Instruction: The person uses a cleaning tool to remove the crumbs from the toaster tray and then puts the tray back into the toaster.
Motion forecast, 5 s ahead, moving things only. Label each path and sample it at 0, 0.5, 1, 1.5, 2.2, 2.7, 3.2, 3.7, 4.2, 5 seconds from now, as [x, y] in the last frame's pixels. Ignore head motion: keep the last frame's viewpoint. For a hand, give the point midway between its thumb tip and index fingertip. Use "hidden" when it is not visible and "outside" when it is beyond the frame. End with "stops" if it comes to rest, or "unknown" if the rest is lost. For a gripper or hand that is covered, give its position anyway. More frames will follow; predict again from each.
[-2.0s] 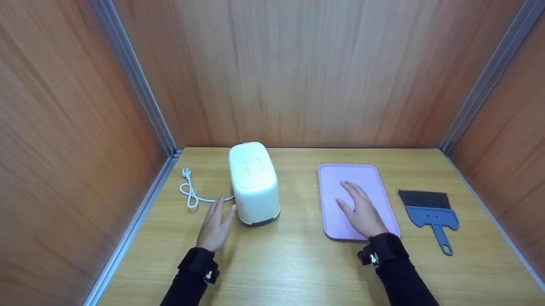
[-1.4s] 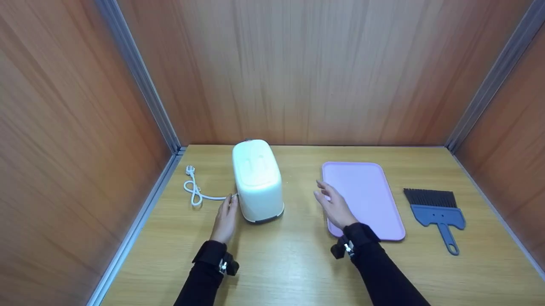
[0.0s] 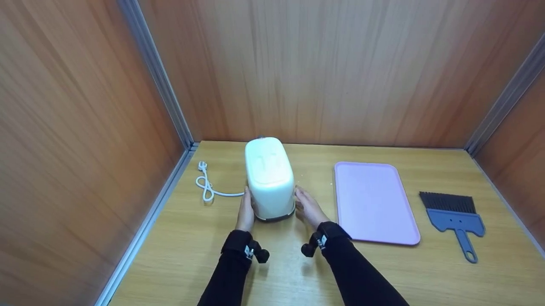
right hand: [293, 189] [289, 188] [288, 188] [287, 184] [286, 178] [285, 175] [285, 174] [287, 177] [308, 189] [276, 207]

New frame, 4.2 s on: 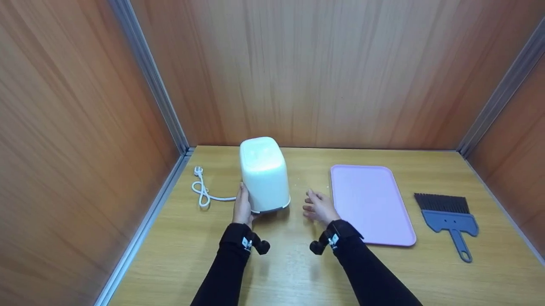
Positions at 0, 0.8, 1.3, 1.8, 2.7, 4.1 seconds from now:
right hand: [304, 193] [273, 211] [272, 210] [271, 209] [271, 210] [271, 217]

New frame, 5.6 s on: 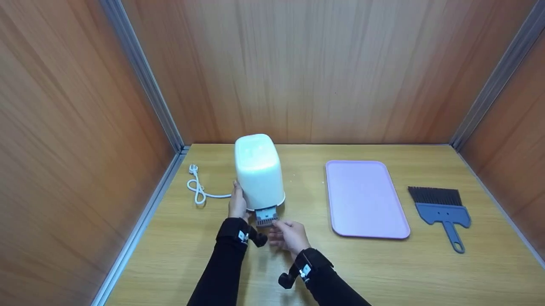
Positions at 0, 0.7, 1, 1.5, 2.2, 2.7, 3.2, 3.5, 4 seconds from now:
metal crumb tray: [267, 216] [267, 219] [267, 220] [267, 222] [268, 225] [270, 228] [270, 229] [270, 231] [272, 235]
right hand: [268, 224] [269, 229] [269, 230] [268, 236] [270, 240] [272, 246] [274, 249] [275, 253] [279, 257]

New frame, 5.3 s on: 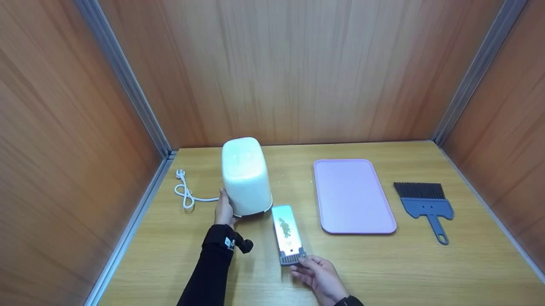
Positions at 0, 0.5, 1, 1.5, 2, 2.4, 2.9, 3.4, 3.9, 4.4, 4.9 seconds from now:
metal crumb tray: [288, 235] [296, 232] [300, 231] [303, 230] [305, 227] [309, 224] [312, 220] [312, 215] [318, 208] [320, 203] [321, 202]
left hand: [220, 189] [220, 191] [219, 190] [219, 191] [218, 194] [224, 207] [233, 217] [268, 215] [298, 218] [312, 221] [313, 222]
right hand: [295, 260] [302, 258] [306, 256] [307, 255] [310, 252] [314, 249] [316, 245] [315, 239] [318, 232] [318, 226] [317, 224]

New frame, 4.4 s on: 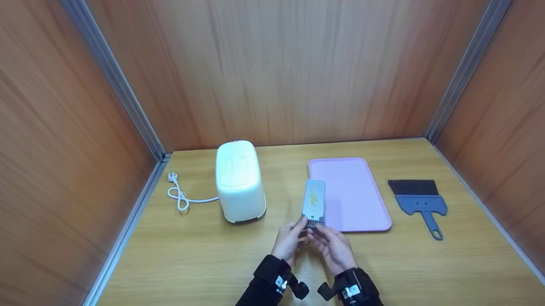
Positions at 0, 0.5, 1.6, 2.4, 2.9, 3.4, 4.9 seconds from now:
metal crumb tray: [314, 202] [315, 200] [314, 201] [309, 199] [304, 198] [299, 199] [299, 203]
left hand: [306, 220] [308, 221] [300, 216] [290, 210] [283, 208] [278, 209] [274, 211]
right hand: [312, 225] [311, 223] [302, 224] [310, 228] [339, 219] [366, 210] [424, 211]

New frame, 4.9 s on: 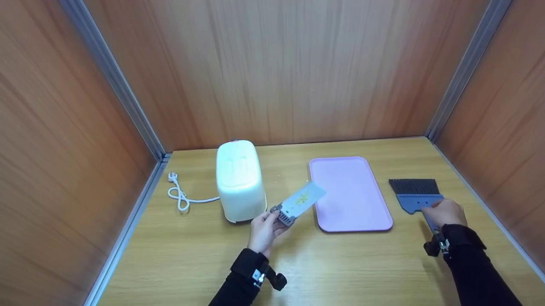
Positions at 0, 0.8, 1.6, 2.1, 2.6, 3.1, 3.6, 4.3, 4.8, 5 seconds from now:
blue hand brush: [420, 200] [421, 200] [421, 201] [422, 202] [423, 198] [425, 196] [428, 192] [425, 182] [409, 171] [402, 174]
left hand: [275, 211] [275, 209] [276, 211] [278, 210] [278, 210] [278, 210] [279, 212] [281, 211] [284, 209] [286, 209]
right hand: [425, 210] [429, 225] [431, 224] [433, 226] [435, 219] [439, 206] [440, 197] [445, 184] [430, 164] [420, 160]

